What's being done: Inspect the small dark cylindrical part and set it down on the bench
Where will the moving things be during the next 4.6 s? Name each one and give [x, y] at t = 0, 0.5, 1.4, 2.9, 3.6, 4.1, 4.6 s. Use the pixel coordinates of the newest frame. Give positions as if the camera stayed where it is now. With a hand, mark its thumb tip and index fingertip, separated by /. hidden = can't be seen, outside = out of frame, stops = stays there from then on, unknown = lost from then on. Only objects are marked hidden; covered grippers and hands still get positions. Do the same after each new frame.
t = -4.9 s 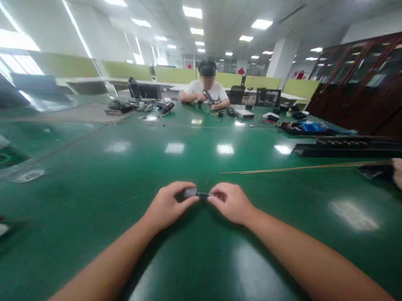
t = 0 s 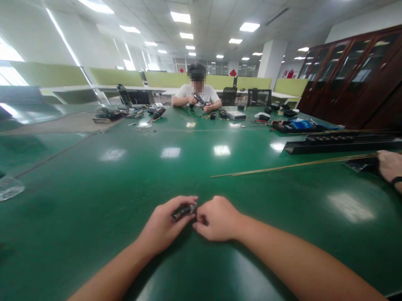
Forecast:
small dark cylindrical metal part: [186, 211] [187, 213] [188, 212] [189, 207] [189, 206] [187, 204] [177, 196]
left hand: [192, 214]/[196, 205] [193, 218]/[194, 206] [191, 215]/[193, 204] [189, 213]/[189, 203] [190, 210]/[188, 199] [187, 210]/[186, 198] [182, 202]/[176, 193]
right hand: [195, 226]/[202, 227] [194, 229]/[204, 228] [194, 228]/[202, 226] [198, 212]/[196, 204] [197, 209]/[198, 205] [198, 207]/[199, 205] [203, 192]/[206, 201]

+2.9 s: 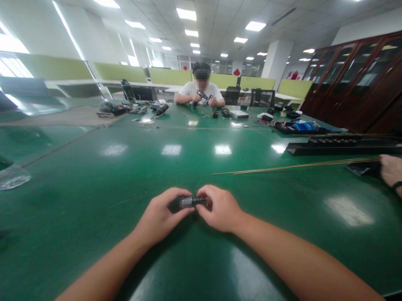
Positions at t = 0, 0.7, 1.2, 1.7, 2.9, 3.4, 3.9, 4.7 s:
small dark cylindrical metal part: [192, 201] [191, 200] [189, 199] [180, 191] hidden hidden outside outside
left hand: [191, 207]/[191, 198] [191, 205]/[190, 194] [189, 204]/[187, 193] [184, 197]/[178, 188] unknown
right hand: [199, 207]/[198, 199] [198, 204]/[199, 201] [199, 202]/[200, 201] [205, 188]/[207, 196] [186, 222]/[198, 220] [187, 225]/[199, 223] [187, 224]/[197, 220] [183, 237]/[197, 229]

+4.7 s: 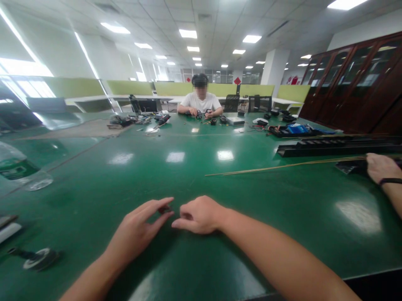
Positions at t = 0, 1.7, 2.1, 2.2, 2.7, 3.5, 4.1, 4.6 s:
small dark cylindrical metal part: [36, 258] hidden hidden hidden [107, 189] [175, 200] [180, 200] [179, 201]
right hand: [172, 227]/[186, 223] [172, 227]/[186, 225] [172, 228]/[186, 224] [172, 228]/[186, 224] [173, 228]/[186, 225] [189, 205]/[194, 204] [189, 206]/[186, 199] [189, 206]/[187, 199]

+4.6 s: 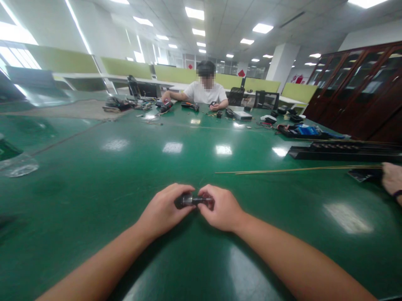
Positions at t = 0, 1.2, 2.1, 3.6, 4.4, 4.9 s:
small dark cylindrical metal part: [193, 201] [194, 202] [193, 201] [181, 193] [149, 190] [105, 216]
left hand: [193, 204]/[194, 193] [193, 206]/[194, 200] [192, 205]/[193, 200] [182, 198]/[180, 189] [159, 195]/[152, 188] unknown
right hand: [202, 206]/[199, 199] [199, 208]/[197, 204] [199, 207]/[200, 205] [200, 205]/[203, 204] [193, 215]/[197, 210] [192, 215]/[195, 210]

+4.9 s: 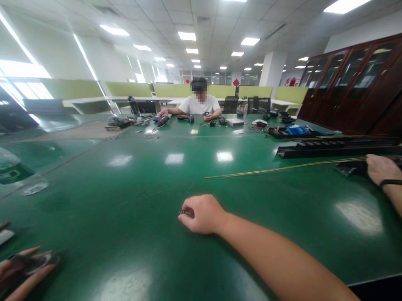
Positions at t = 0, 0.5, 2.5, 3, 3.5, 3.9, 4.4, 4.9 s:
small dark cylindrical metal part: [100, 222] [23, 267] hidden hidden [131, 199] [186, 203] [183, 205] [183, 208]
right hand: [179, 219]/[183, 214] [177, 213]/[183, 212] [171, 230]/[177, 226] [172, 230]/[177, 226] [179, 214]/[189, 217] [193, 208]/[192, 201] [191, 211]/[190, 202] [191, 211]/[190, 208]

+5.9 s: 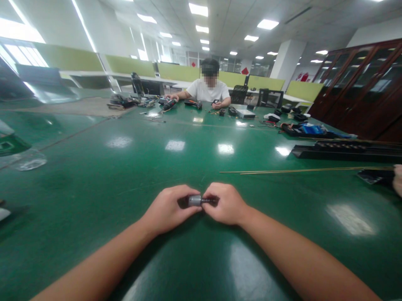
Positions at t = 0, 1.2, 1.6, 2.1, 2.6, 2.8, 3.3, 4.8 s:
small dark cylindrical metal part: [199, 201] [198, 199] [197, 198] [196, 197] [193, 195] [192, 195] [189, 194] hidden
left hand: [199, 207]/[201, 198] [197, 206]/[199, 197] [198, 204]/[198, 194] [196, 203]/[196, 194] [193, 202]/[193, 192] [192, 202]/[193, 191] [189, 201]/[189, 191] unknown
right hand: [205, 204]/[204, 203] [204, 204]/[205, 202] [203, 203]/[205, 201] [201, 203]/[203, 200] [201, 202]/[204, 200] [201, 202]/[205, 200] [201, 201]/[205, 200] [194, 213]/[199, 207]

